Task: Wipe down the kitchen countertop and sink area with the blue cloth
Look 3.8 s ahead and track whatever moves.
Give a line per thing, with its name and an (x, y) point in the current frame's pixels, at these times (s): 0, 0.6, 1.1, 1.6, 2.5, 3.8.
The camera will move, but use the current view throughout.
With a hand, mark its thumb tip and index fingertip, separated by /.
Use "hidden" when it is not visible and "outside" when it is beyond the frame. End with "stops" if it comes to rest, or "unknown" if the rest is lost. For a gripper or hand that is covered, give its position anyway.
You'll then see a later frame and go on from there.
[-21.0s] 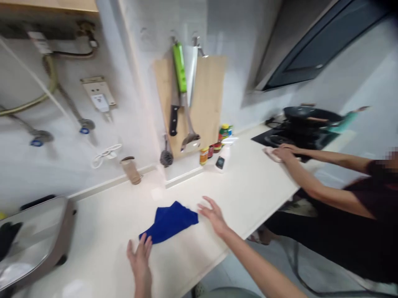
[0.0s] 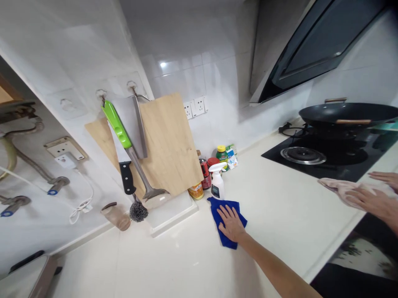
blue cloth: (227, 220) (220, 215) (200, 280) outside outside outside
right hand: (220, 223)/(218, 210) (209, 221)/(212, 207) (194, 293)/(186, 267) outside outside outside

